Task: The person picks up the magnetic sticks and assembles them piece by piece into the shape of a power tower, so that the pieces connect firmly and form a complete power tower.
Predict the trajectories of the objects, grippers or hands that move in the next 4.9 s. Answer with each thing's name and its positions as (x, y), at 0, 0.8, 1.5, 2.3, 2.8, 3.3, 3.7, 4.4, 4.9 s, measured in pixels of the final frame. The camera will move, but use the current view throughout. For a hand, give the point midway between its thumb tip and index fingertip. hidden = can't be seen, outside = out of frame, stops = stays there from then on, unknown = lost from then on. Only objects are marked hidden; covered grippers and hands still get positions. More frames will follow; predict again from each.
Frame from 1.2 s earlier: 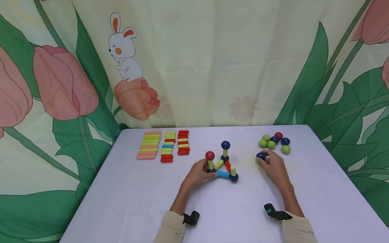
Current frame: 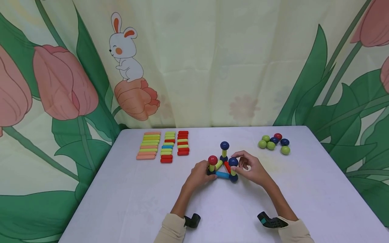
dark blue ball: (233, 162) (233, 162) (233, 162) (233, 167) (232, 169) (228, 172) stops
long pink stick: (145, 157) (145, 157) (146, 158) (146, 160) (154, 156) (199, 154) (210, 156) (215, 161) (215, 162)
left hand: (216, 174) (183, 159) (142, 160) (145, 162) (156, 159) (202, 156) (210, 161) (214, 164) (211, 159)
right hand: (235, 163) (237, 153) (225, 156) (225, 160) (226, 161) (223, 164) (223, 164) (223, 160) (223, 164)

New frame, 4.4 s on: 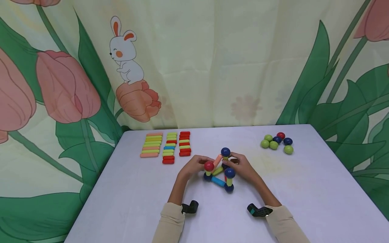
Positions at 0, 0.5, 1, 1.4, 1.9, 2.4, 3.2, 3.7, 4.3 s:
magnetic stick-and-ball tower: (220, 173) (220, 173) (224, 170) (229, 164) (230, 164) (230, 161) (224, 163) (218, 166) (219, 166)
dark blue ball: (230, 173) (230, 173) (230, 170) (230, 164) (230, 164) (227, 162) (215, 161) (207, 161) (207, 161)
long pink stick: (216, 161) (217, 163) (222, 160) (229, 154) (230, 154) (231, 152) (228, 158) (224, 163) (224, 163)
long pink stick: (149, 155) (149, 155) (149, 155) (149, 155) (150, 155) (149, 160) (163, 149) (193, 152) (210, 153)
left hand: (215, 165) (212, 160) (187, 154) (153, 156) (151, 157) (150, 162) (165, 151) (197, 153) (210, 158)
right hand: (225, 160) (225, 165) (232, 163) (238, 160) (240, 162) (239, 163) (234, 173) (235, 174) (225, 153)

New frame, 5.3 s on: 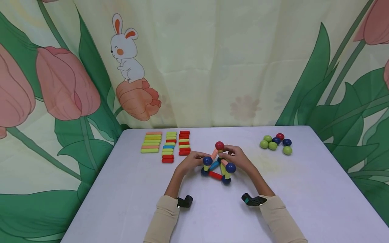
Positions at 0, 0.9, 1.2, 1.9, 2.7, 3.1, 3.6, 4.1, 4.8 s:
magnetic stick-and-ball tower: (218, 165) (221, 166) (225, 165) (226, 168) (225, 166) (223, 166) stops
dark blue ball: (207, 161) (210, 157) (215, 154) (216, 155) (218, 149) stops
long pink stick: (224, 162) (229, 163) (233, 166) (233, 171) (229, 169) (225, 170) stops
long pink stick: (214, 155) (219, 155) (225, 155) (226, 159) (228, 157) (226, 158) stops
long lime green stick: (150, 151) (150, 151) (150, 151) (150, 151) (146, 161) (149, 158) (192, 156) (209, 157) (211, 157)
left hand: (211, 159) (191, 151) (168, 153) (152, 156) (146, 164) (150, 162) (194, 156) (211, 160) (215, 159)
right hand: (221, 153) (229, 157) (235, 159) (237, 170) (235, 172) (233, 175) (234, 175) (233, 174) (239, 173)

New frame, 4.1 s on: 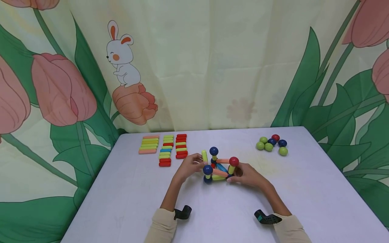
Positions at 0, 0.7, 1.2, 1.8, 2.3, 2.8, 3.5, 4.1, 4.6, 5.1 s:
long lime green stick: (205, 159) (208, 159) (208, 160) (211, 160) (212, 162) stops
short red stick: (165, 165) (165, 165) (165, 165) (165, 165) (165, 165) (165, 165) (167, 167) (199, 158) (206, 158) (210, 159)
left hand: (208, 162) (212, 162) (213, 161) (215, 162) (212, 164) (187, 162) (170, 170) (204, 158) (211, 160) (214, 160)
right hand: (230, 176) (236, 174) (219, 151) (216, 148) (223, 151) (235, 165) (235, 176) (231, 175) stops

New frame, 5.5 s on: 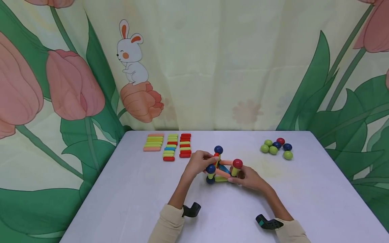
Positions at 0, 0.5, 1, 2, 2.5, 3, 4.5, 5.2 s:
dark blue ball: (218, 150) (219, 149) (219, 150) (219, 150) (219, 150) (219, 150) (217, 153) (211, 159)
long lime green stick: (217, 163) (217, 163) (218, 161) (217, 161) (218, 161) hidden hidden (215, 174)
short red stick: (216, 158) (216, 158) (215, 158) (215, 158) (216, 158) (216, 156) (218, 162) (217, 168)
short red stick: (185, 156) (185, 156) (186, 157) (189, 160) (211, 155) (219, 160) (229, 167) (229, 169)
left hand: (219, 160) (218, 159) (197, 154) (192, 162) (214, 156) (222, 161) (217, 162) (191, 158)
right hand: (232, 177) (231, 177) (232, 176) (238, 165) (242, 163) (243, 163) (235, 164) (232, 164)

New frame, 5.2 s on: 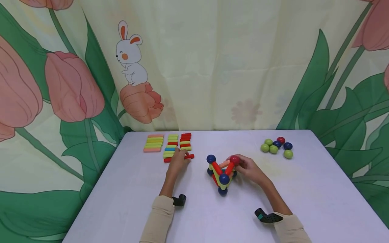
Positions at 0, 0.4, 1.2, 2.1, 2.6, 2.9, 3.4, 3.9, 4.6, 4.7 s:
short red stick: (189, 157) (198, 152) (219, 151) (223, 158) stops
short red stick: (167, 160) (167, 160) (167, 160) (167, 160) (167, 160) (167, 160) (169, 160) (170, 160) (181, 159) (186, 156)
left hand: (192, 158) (201, 153) (221, 150) (227, 158) (225, 157) (216, 153) (180, 157) (172, 163) (183, 162) (188, 159)
right hand: (233, 163) (238, 161) (239, 159) (239, 159) (238, 160) (237, 166) (233, 172) stops

